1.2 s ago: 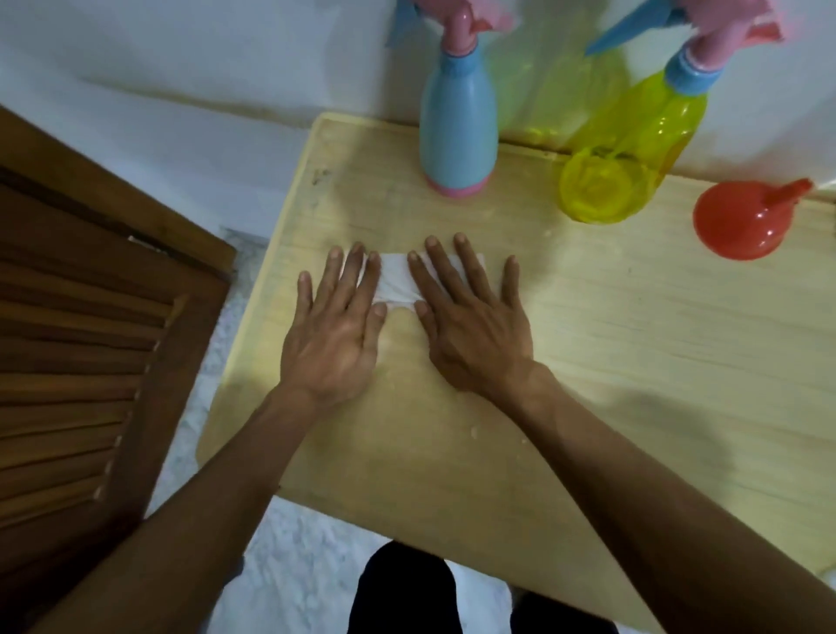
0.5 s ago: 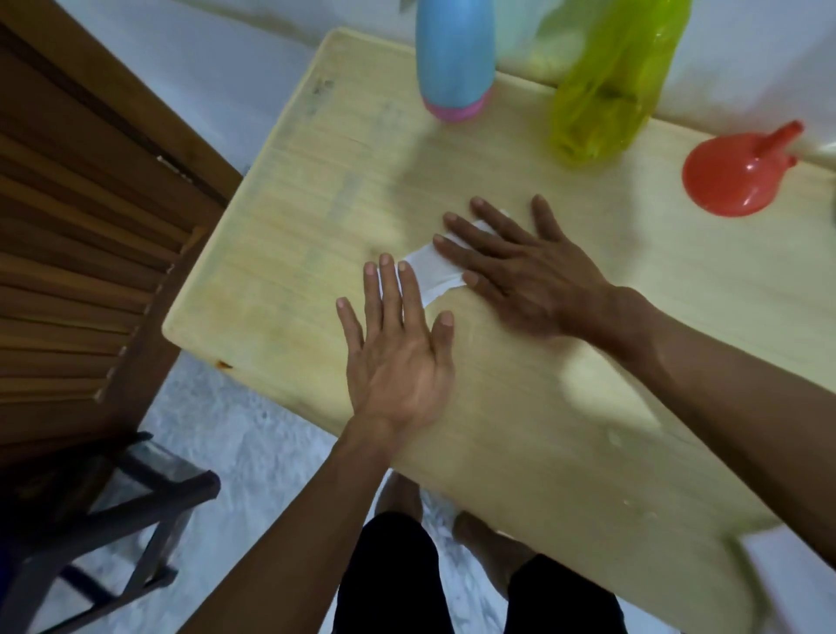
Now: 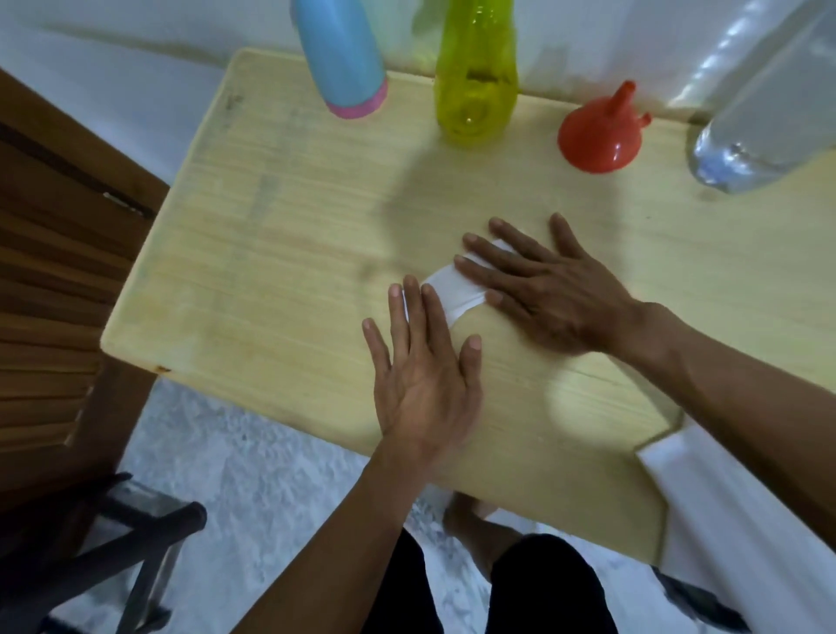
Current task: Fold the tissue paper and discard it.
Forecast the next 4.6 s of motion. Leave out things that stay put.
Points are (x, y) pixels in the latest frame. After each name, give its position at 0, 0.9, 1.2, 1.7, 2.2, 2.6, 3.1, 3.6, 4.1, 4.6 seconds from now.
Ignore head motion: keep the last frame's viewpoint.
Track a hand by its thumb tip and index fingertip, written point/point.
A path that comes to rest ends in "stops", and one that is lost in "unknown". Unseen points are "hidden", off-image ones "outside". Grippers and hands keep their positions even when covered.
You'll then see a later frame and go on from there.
small white folded tissue: (455, 288) (466, 346) (381, 325) (279, 293) (255, 308) (279, 340) (381, 390) (511, 431) (563, 475) (562, 510)
left hand: (470, 335)/(421, 287) (423, 362)/(459, 300) (332, 341)/(374, 286) (235, 330)/(253, 271) (225, 352)/(227, 299) (270, 391)/(246, 342) (392, 452)/(356, 395) (513, 495)/(484, 428) (542, 527)/(541, 466) (529, 519)/(536, 497)
right hand: (495, 289)/(462, 252) (451, 384)/(499, 352) (363, 355)/(416, 331) (277, 326)/(313, 283) (273, 340)/(285, 292) (314, 372)/(302, 323) (423, 421)/(401, 372) (551, 480)/(534, 422) (601, 544)/(590, 481) (601, 552)/(593, 518)

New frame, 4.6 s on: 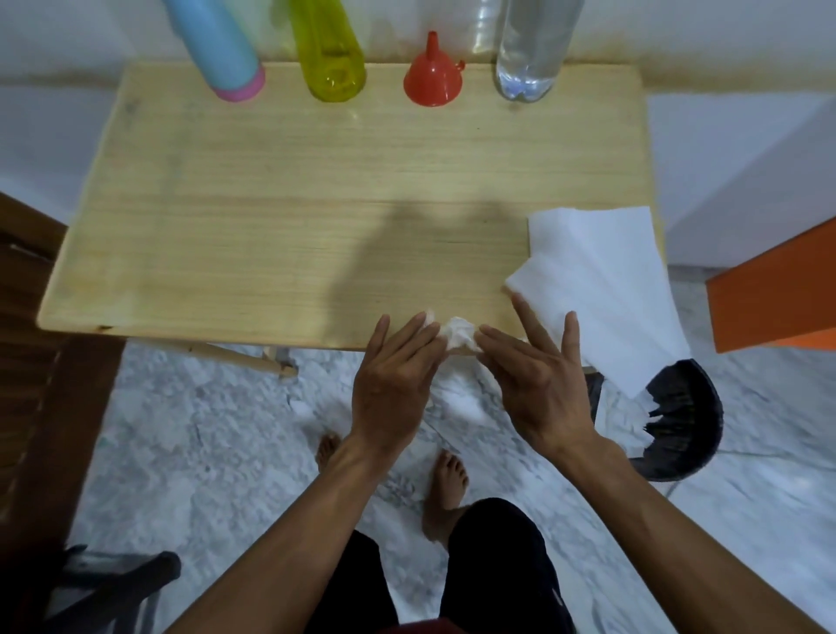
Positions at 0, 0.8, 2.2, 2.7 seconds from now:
small white folded tissue: (458, 335) (438, 460) outside (830, 437)
left hand: (437, 349)/(439, 335) (380, 431)/(393, 409) outside (832, 412)/(803, 410)
right hand: (491, 353)/(482, 334) (491, 500)/(482, 481) outside outside

